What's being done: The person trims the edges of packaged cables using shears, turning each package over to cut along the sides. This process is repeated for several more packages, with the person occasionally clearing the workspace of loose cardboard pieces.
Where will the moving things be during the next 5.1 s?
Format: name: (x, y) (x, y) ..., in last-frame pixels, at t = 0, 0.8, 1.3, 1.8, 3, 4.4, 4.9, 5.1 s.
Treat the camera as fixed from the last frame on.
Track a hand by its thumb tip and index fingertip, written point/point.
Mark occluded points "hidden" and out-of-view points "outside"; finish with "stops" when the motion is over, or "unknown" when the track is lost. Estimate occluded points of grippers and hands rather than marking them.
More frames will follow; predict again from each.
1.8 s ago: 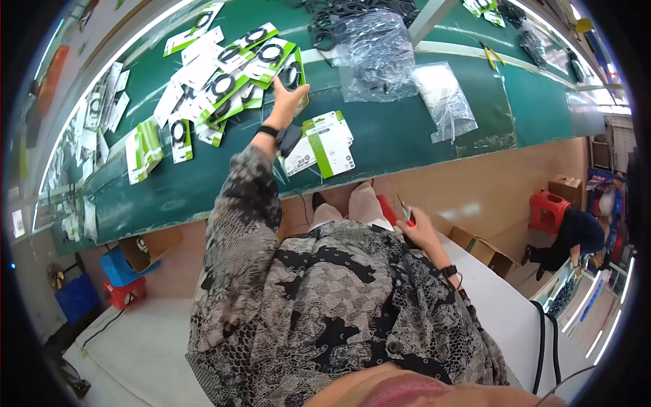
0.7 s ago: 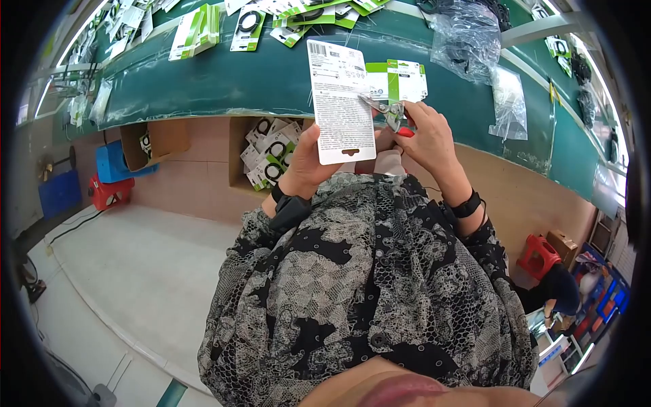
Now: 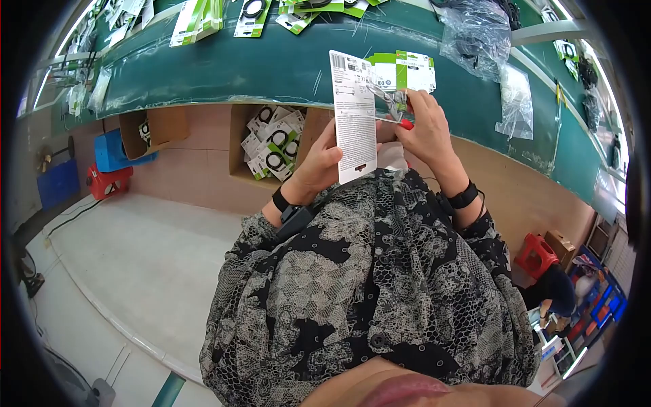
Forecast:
red-handled shears: (397, 106) (388, 122) (382, 121) (386, 135) (390, 129) (375, 137) (431, 169) (455, 191)
left hand: (342, 149)/(364, 112) (335, 140)/(358, 105) (341, 141)/(361, 107) (341, 115)/(350, 99) (356, 133)/(351, 108) (268, 148)/(261, 135) (331, 3)/outside outside
right hand: (397, 118)/(402, 93) (390, 131)/(391, 104) (386, 133)/(386, 108) (374, 143)/(375, 129) (388, 144)/(392, 127) (368, 149)/(376, 145) (422, 175)/(425, 170) (443, 193)/(445, 191)

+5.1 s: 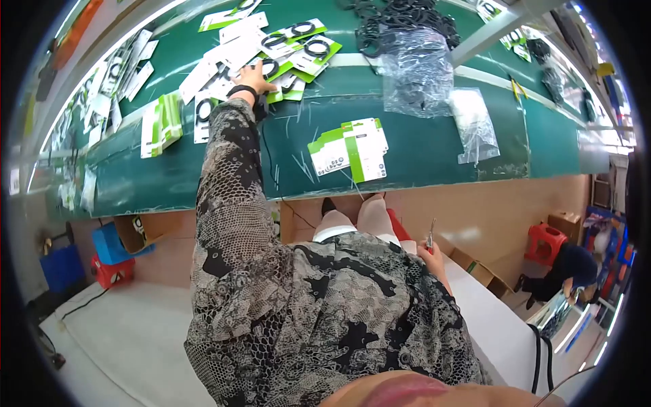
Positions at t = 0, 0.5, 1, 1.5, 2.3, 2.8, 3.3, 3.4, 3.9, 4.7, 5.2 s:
red-handled shears: (429, 241) (380, 217) (344, 227) (348, 231) (354, 234) (347, 226) (337, 238) (335, 237) (340, 237) (340, 226) (341, 225)
cable on green-white card: (267, 69) (281, 172) (286, 242) (294, 248) (312, 251) (315, 254) (304, 249) (305, 249) (312, 241) (301, 226) (298, 226)
left hand: (276, 85)/(263, 56) (243, 165)/(297, 155) (252, 246)/(302, 215) (269, 258)/(315, 222) (304, 266)/(320, 224) (304, 265)/(328, 228) (282, 249)/(318, 227) (284, 250)/(320, 227) (296, 234)/(320, 222) (307, 240)/(295, 219) (299, 239)/(293, 222)
right hand: (417, 248)/(420, 243) (372, 230)/(375, 207) (343, 237)/(350, 215) (347, 241)/(355, 223) (353, 242)/(355, 227) (347, 234)/(351, 217) (343, 243)/(337, 227) (342, 243)/(334, 226) (344, 246)/(340, 229) (349, 234)/(345, 213) (352, 233)/(346, 212)

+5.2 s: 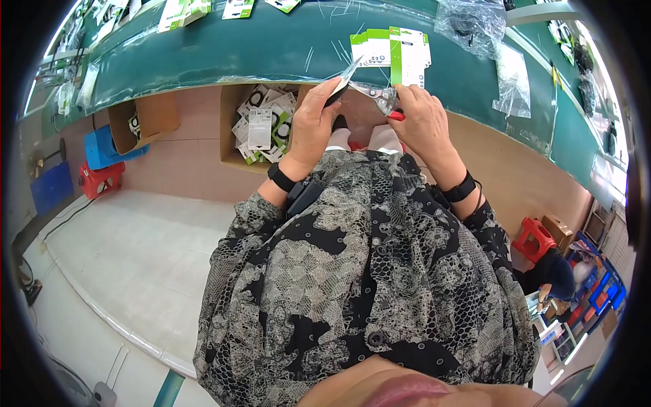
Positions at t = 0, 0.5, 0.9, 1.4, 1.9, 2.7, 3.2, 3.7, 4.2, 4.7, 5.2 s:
red-handled shears: (387, 102) (393, 108) (383, 82) (386, 102) (386, 105) (399, 91) (372, 79) (364, 80) (371, 107) (419, 125) (430, 54)
cable on green-white card: (344, 81) (348, 94) (351, 97) (342, 87) (345, 81) (351, 96) (354, 95) (340, 99) (275, 122) hidden hidden
left hand: (336, 104)/(338, 78) (342, 107)/(341, 88) (348, 106)/(346, 88) (339, 103)/(336, 80) (338, 103)/(341, 80) (348, 108)/(346, 89) (348, 114)/(353, 92) (336, 111)/(338, 92) (273, 120)/(269, 114) (298, 69)/(297, 52) (368, 55)/(348, 41)
right hand: (396, 114)/(397, 88) (389, 121)/(388, 109) (371, 92)/(375, 78) (391, 112)/(394, 90) (392, 118)/(396, 98) (382, 103)/(385, 93) (358, 87)/(368, 81) (347, 90)/(348, 85) (368, 119)/(368, 110) (411, 131)/(415, 124) (420, 63)/(434, 56)

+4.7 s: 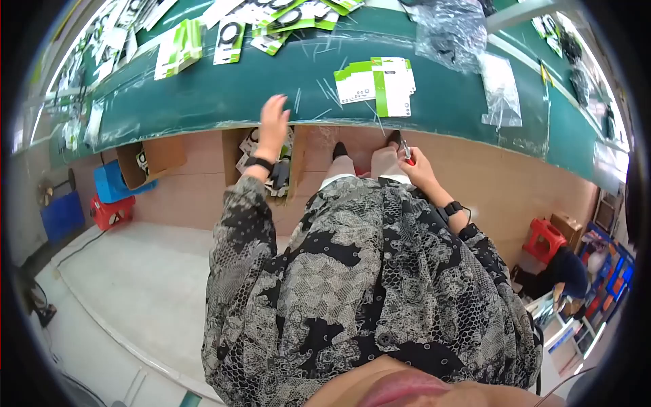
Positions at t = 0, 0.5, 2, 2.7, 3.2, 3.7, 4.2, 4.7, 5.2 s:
red-handled shears: (407, 154) (413, 79) (400, 76) (379, 58) (347, 104) (377, 134) (422, 62) outside outside
stack of empty green-white cards: (378, 84) (378, 85) (401, 70) (407, 64) stops
left hand: (287, 113)/(284, 97) (353, 89)/(333, 77) (382, 73)/(359, 67) (328, 78)/(319, 57) (339, 110)/(342, 88) (319, 122)/(317, 103) (260, 6)/outside outside outside
right hand: (400, 161)/(403, 153) (404, 90)/(417, 81) (406, 87)/(401, 64) (382, 69)/(388, 55) (362, 99)/(344, 86) (385, 140)/(383, 120) (410, 67)/(412, 59) (382, 1)/outside outside

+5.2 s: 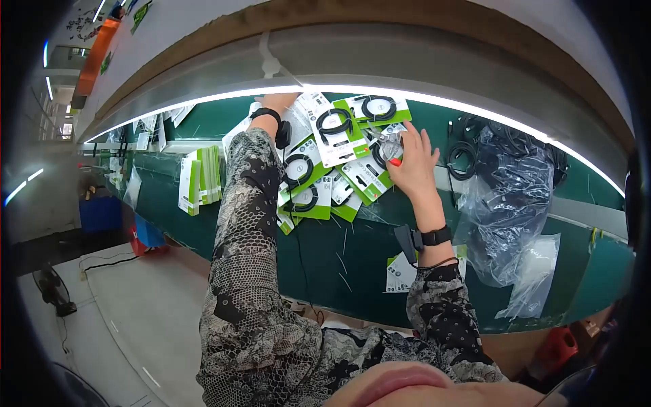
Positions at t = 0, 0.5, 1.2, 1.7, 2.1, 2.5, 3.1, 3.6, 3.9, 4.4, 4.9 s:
red-handled shears: (390, 150) (371, 178) (396, 129) (367, 163) (344, 232) (331, 344) (313, 403) (321, 395) (329, 380) (350, 363) (343, 366)
pile of carded cables: (320, 158) (316, 186) (337, 245) (290, 336) stops
cable on green-white card: (378, 109) (378, 109) (370, 113) (362, 149) (345, 214) (315, 298) (272, 357) (292, 370) (301, 364) (308, 347) (306, 349)
cable on green-white card: (243, 200) (243, 200) (243, 200) (245, 188) (236, 224) stops
cable card with white printed back: (235, 137) (235, 137) (235, 137) (244, 152) (269, 204) (260, 221) (260, 221) (260, 221) hidden hidden hidden
left hand: (297, 84)/(285, 75) (300, 125)/(300, 108) (307, 212)/(308, 193) (261, 171)/(244, 150) (276, 235)/(268, 204) (260, 335)/(272, 303) (256, 395)/(259, 381) (278, 403)/(279, 389) (292, 393)/(295, 378) (300, 367)/(304, 356) (299, 370)/(302, 359)
right hand: (393, 161)/(403, 133) (377, 192)/(374, 163) (407, 131)/(401, 113) (381, 161)/(372, 151) (356, 230)/(348, 223) (315, 352)/(322, 334) (318, 403)/(313, 406) (324, 397)/(324, 396) (329, 384)/(334, 380) (350, 369)/(356, 363) (345, 372)/(351, 367)

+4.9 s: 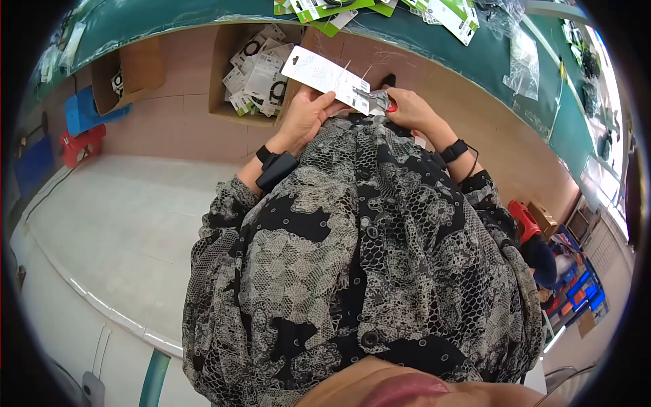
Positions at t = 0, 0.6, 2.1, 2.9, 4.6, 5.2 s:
red-handled shears: (380, 101) (396, 112) (405, 115) (417, 82) (409, 70) (417, 66)
cable on green-white card: (327, 79) (355, 81) (386, 81) (383, 68) (374, 46) (367, 32)
left hand: (332, 92)/(332, 76) (356, 95)/(356, 76) (391, 100)/(388, 82) (373, 67)/(379, 64) (376, 71)/(382, 59) (361, 45)/(365, 34)
right hand: (386, 108)/(389, 102) (398, 119)/(403, 114) (406, 122)/(410, 115) (400, 86)/(402, 77) (398, 67)/(411, 63) (412, 66)/(423, 63)

